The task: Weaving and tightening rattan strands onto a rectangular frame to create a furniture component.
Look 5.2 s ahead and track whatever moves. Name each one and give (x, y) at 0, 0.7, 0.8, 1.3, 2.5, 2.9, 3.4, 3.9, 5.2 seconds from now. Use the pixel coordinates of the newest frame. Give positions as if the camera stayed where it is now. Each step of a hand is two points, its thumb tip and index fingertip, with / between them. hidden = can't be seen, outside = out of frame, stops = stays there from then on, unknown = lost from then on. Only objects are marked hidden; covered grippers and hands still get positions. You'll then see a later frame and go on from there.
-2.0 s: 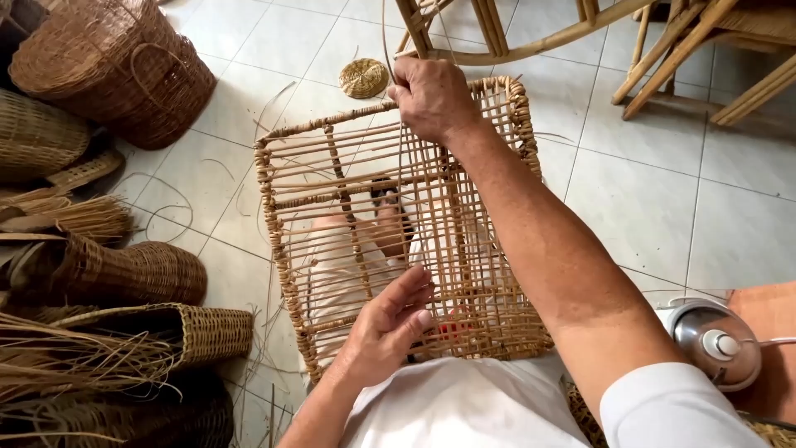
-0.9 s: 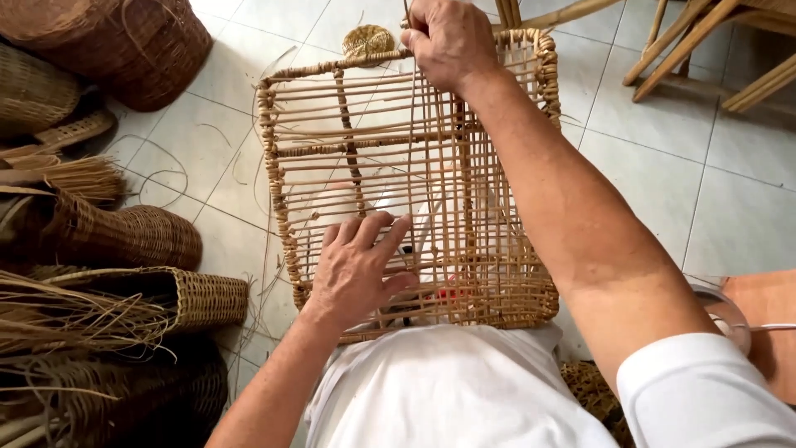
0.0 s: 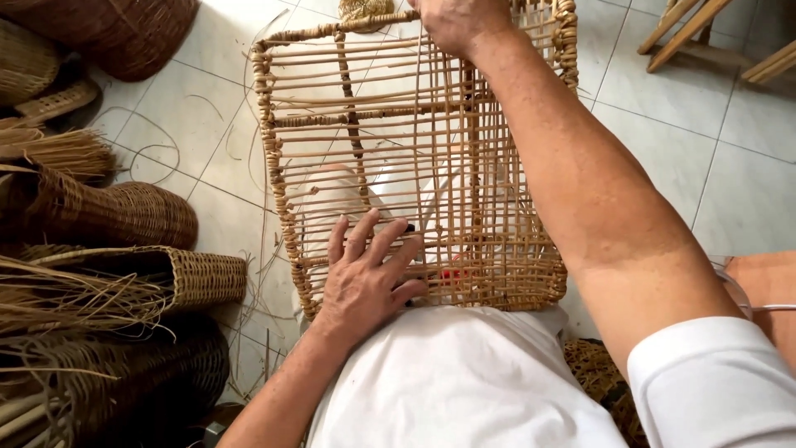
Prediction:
rectangular woven rattan frame: (410, 162) (412, 168) (412, 168) (412, 173) (410, 174) (412, 172) (411, 173) (409, 171) (398, 175)
long thin rattan strand: (418, 37) (411, 7) (410, 6) outside outside outside outside outside outside
left hand: (426, 286)/(421, 241) (431, 273)/(417, 222) (433, 271)/(410, 210) (424, 267)/(411, 209) (426, 218)/(387, 155) (433, 216)/(411, 158) (426, 168)/(402, 107) (428, 172)/(412, 116) outside
right hand: outside/(427, 7) outside/(419, 8) outside/(416, 6) outside/(411, 10) (393, 1)/(406, 12) outside/(407, 12) outside/(407, 7) outside/(399, 3) outside/(388, 1)

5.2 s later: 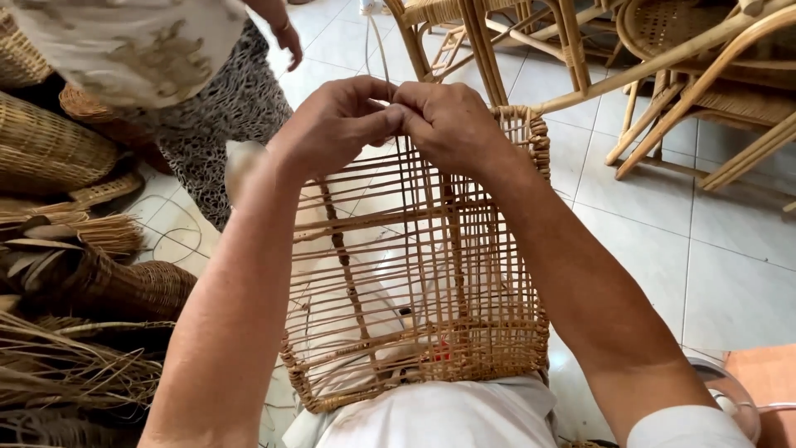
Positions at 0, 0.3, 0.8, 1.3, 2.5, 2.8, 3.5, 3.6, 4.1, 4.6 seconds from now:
rectangular woven rattan frame: (398, 255) (397, 257) (363, 254) (342, 239) (355, 263) (363, 266) stops
long thin rattan strand: (391, 97) (389, 99) (328, 131) (301, 129) (299, 144) (313, 154) (321, 155) (318, 153) stops
left hand: (398, 119)/(407, 109) (388, 108)/(383, 109) (320, 96)/(317, 97) (286, 95)/(284, 89) (306, 150)/(306, 153) (318, 158)/(318, 161) (324, 156)/(325, 159) stops
right hand: (398, 110)/(402, 127) (402, 129)/(397, 109) (468, 262)/(501, 218) (449, 264)/(493, 216) (398, 246)/(416, 205) (394, 246)/(411, 204) (394, 249)/(410, 208) (399, 247)/(410, 208) (403, 247)/(411, 207) (395, 257)/(413, 207)

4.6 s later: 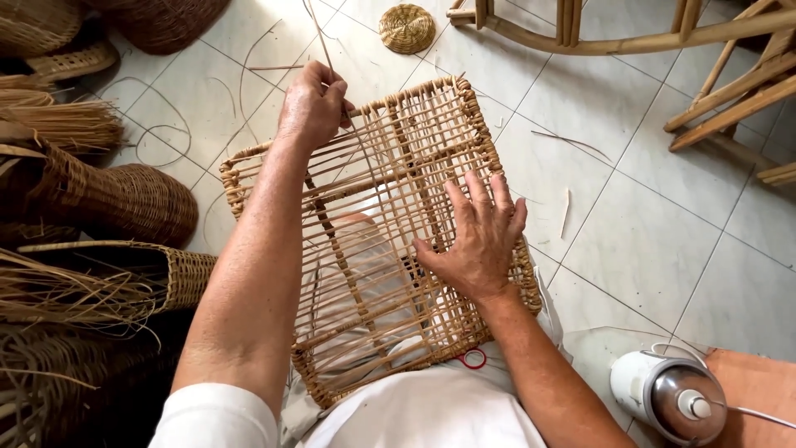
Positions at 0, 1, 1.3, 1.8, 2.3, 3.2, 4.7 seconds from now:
right hand: (417, 240)/(450, 184) (399, 272)/(447, 196) (408, 292)/(434, 221) (421, 290)/(434, 229) (416, 313)/(425, 252) (423, 328)/(427, 269) (425, 327)/(434, 322)

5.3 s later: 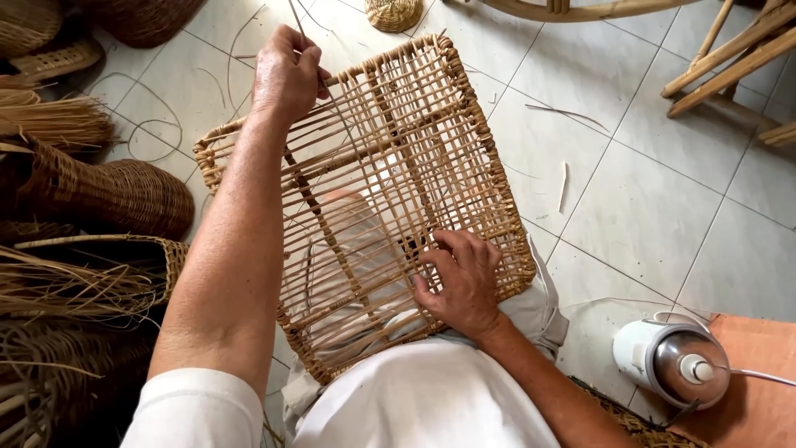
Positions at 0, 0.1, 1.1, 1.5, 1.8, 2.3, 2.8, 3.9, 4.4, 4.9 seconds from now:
rectangular woven rattan frame: (369, 205) (369, 207) (369, 205) (368, 201) (369, 201) (374, 203) (393, 202) (382, 223) (382, 222) (387, 196)
long thin rattan strand: (306, 45) (307, 46) (302, 37) (300, 27) (299, 17) outside outside outside outside outside
left hand: (314, 50)/(311, 51) (315, 51)/(312, 51) (311, 43)/(308, 44) (310, 30)/(308, 33) (309, 28)/(307, 29) outside outside outside outside outside
right hand: (419, 274)/(425, 258) (416, 277)/(425, 255) (399, 246)/(406, 217) (385, 222)/(394, 189) (387, 212)/(393, 182) (366, 170)/(411, 64) (382, 160)/outside (413, 4)/outside (424, 4)/(413, 7) (388, 66)/outside

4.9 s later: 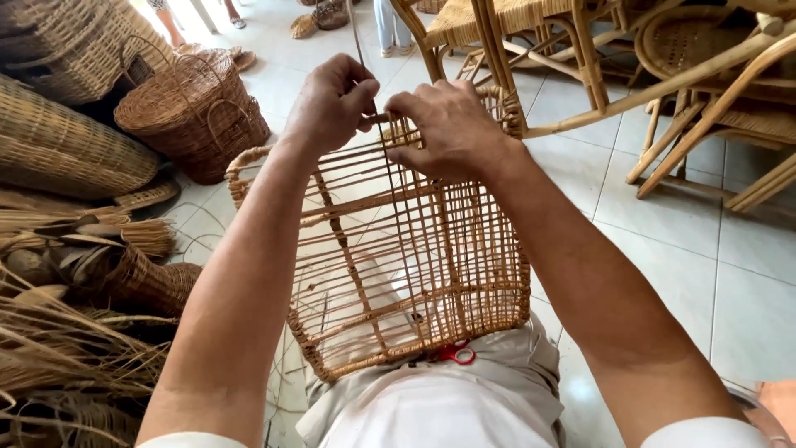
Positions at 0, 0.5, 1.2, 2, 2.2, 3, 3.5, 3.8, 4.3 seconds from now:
rectangular woven rattan frame: (392, 239) (397, 259) (410, 267) (411, 261) (412, 260) (415, 268) (420, 271) (420, 269) (424, 306)
long thin rattan strand: (366, 77) (389, 157) (412, 156) (415, 155) (416, 155) (418, 155) (425, 138) (404, 120) (439, 153)
left hand: (373, 88)/(366, 92) (378, 212)/(384, 208) (397, 211)/(396, 213) (395, 218)/(397, 213) (398, 221)/(402, 217) (401, 215)/(407, 210) (407, 164)/(422, 155) (407, 162)/(415, 158) (368, 109)/(364, 105)
right hand: (388, 154)/(390, 113) (391, 160)/(395, 137) (414, 169)/(417, 161) (419, 172)/(420, 158) (420, 171)/(421, 156) (421, 168)/(423, 156) (429, 190)/(434, 167) (418, 193)/(430, 159) (416, 238)/(428, 206)

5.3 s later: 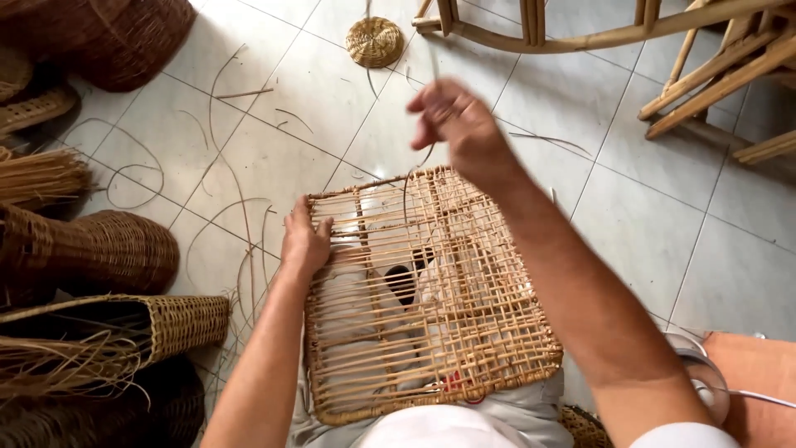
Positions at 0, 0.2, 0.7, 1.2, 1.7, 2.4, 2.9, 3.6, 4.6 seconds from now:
rectangular woven rattan frame: (420, 296) (423, 291) (428, 291) (439, 317) (439, 317) (439, 317) (439, 317) (439, 317) (428, 284)
long thin rattan strand: (435, 124) (466, 103) (483, 187) (478, 225) (559, 282) (629, 294) (495, 270) (483, 253) (504, 204)
left hand: (329, 222)/(303, 198) (325, 225)/(298, 199) (329, 208)/(281, 179) (425, 317)/(448, 271) (235, 173)/(244, 170) (346, 176)/(370, 167) (450, 243)/(445, 236) (420, 230)/(409, 219) (416, 228)/(406, 213)
right hand: (435, 93)/(412, 113) outside/(515, 14) (543, 149)/(493, 173) (522, 275)/(480, 299) (743, 349)/(706, 393) (554, 258)/(522, 301) (505, 295)/(470, 282) (538, 284)/(513, 281) (411, 181)/(411, 187)

